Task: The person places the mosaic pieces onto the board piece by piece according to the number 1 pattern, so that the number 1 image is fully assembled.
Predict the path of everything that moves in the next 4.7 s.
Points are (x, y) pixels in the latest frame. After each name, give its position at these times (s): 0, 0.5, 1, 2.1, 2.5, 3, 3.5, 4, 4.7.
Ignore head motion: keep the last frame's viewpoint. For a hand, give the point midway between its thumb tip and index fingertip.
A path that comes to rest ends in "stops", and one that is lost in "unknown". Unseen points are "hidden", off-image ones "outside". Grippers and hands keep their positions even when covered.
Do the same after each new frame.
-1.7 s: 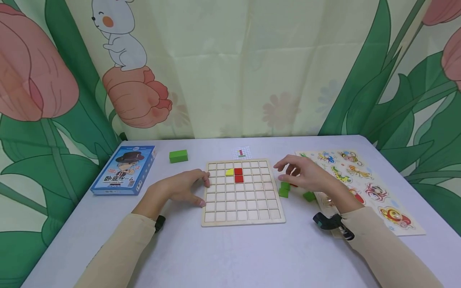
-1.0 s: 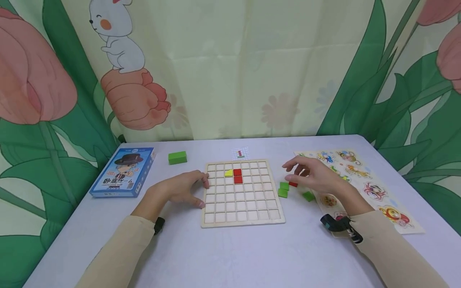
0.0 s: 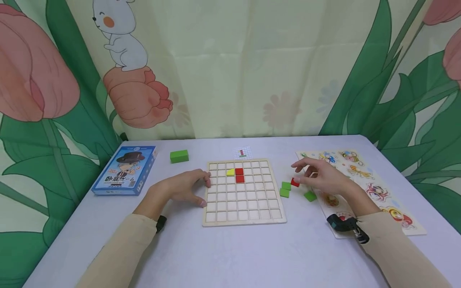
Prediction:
red square mosaic tile: (295, 183) (295, 183) (295, 181) (291, 170) (285, 167) (277, 165) (266, 164) (255, 165) (244, 171)
right hand: (296, 173) (297, 178) (297, 181) (294, 171) (289, 168) (280, 167) (269, 165) (258, 166) (246, 173)

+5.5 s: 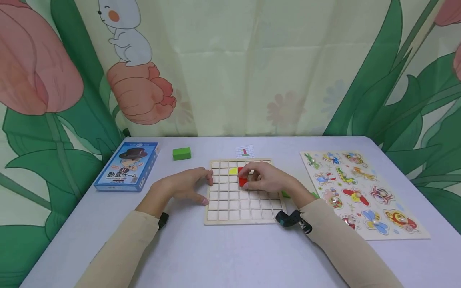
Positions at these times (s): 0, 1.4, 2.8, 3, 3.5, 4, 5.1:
green square mosaic tile: (315, 195) (315, 195) (315, 195) (315, 195) (315, 195) (313, 195) (303, 185)
right hand: (243, 183) (248, 181) (287, 181) (292, 183) (301, 188) (311, 194) (306, 186)

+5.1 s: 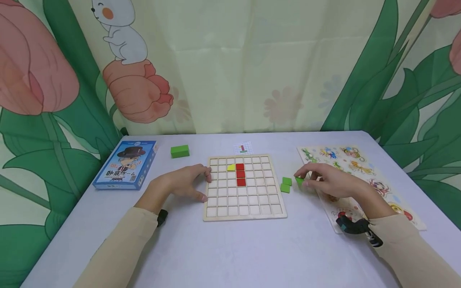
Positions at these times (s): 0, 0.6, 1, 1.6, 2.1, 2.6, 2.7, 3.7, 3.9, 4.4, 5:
green square mosaic tile: (300, 181) (287, 173) (274, 173) (255, 173) (242, 175) (234, 179) (233, 180) (232, 189) stops
right hand: (303, 181) (291, 174) (277, 174) (258, 174) (244, 177) (236, 182) (235, 183) (233, 191) (232, 192) (232, 193) (239, 189)

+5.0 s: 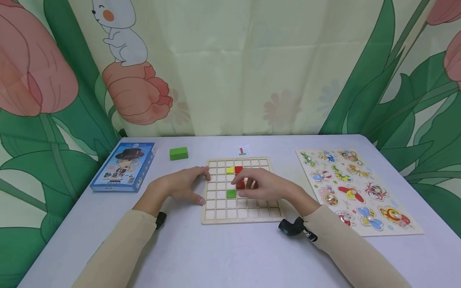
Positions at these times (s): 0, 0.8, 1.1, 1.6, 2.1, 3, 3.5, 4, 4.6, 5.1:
green square mosaic tile: (283, 192) (283, 192) (283, 192) (283, 192) (283, 192) (283, 191) (284, 186) (282, 182) (269, 182) (256, 181)
right hand: (238, 191) (252, 188) (259, 188) (273, 186) (285, 188) (286, 192) (287, 186) (286, 184) (272, 183) (258, 183)

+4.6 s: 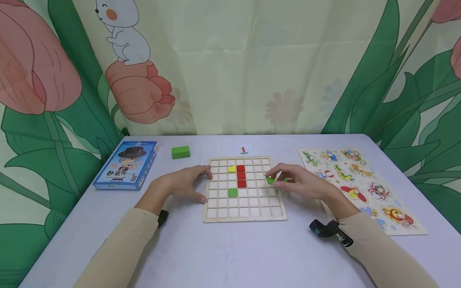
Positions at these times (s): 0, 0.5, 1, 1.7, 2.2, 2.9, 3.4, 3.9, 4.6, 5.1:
green square mosaic tile: (271, 181) (258, 180) (248, 183) (242, 186) (241, 188) (242, 192) stops
right hand: (273, 182) (259, 182) (250, 185) (243, 187) (242, 189) (242, 192) (243, 193) (245, 191) (255, 185) (267, 179)

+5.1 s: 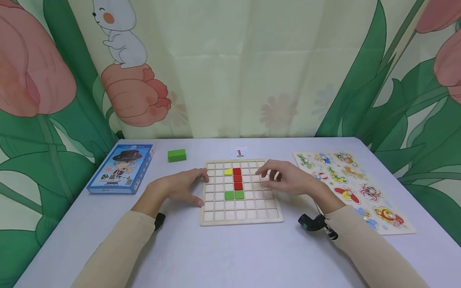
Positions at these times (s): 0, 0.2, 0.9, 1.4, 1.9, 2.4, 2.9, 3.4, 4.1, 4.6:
green square mosaic tile: (280, 181) (280, 181) (280, 181) (280, 181) (280, 182) (280, 182) (280, 180) (274, 177) (259, 179) (249, 185)
right hand: (263, 181) (267, 179) (279, 178) (281, 180) (282, 182) (282, 181) (282, 180) (277, 179) (262, 181) (250, 187)

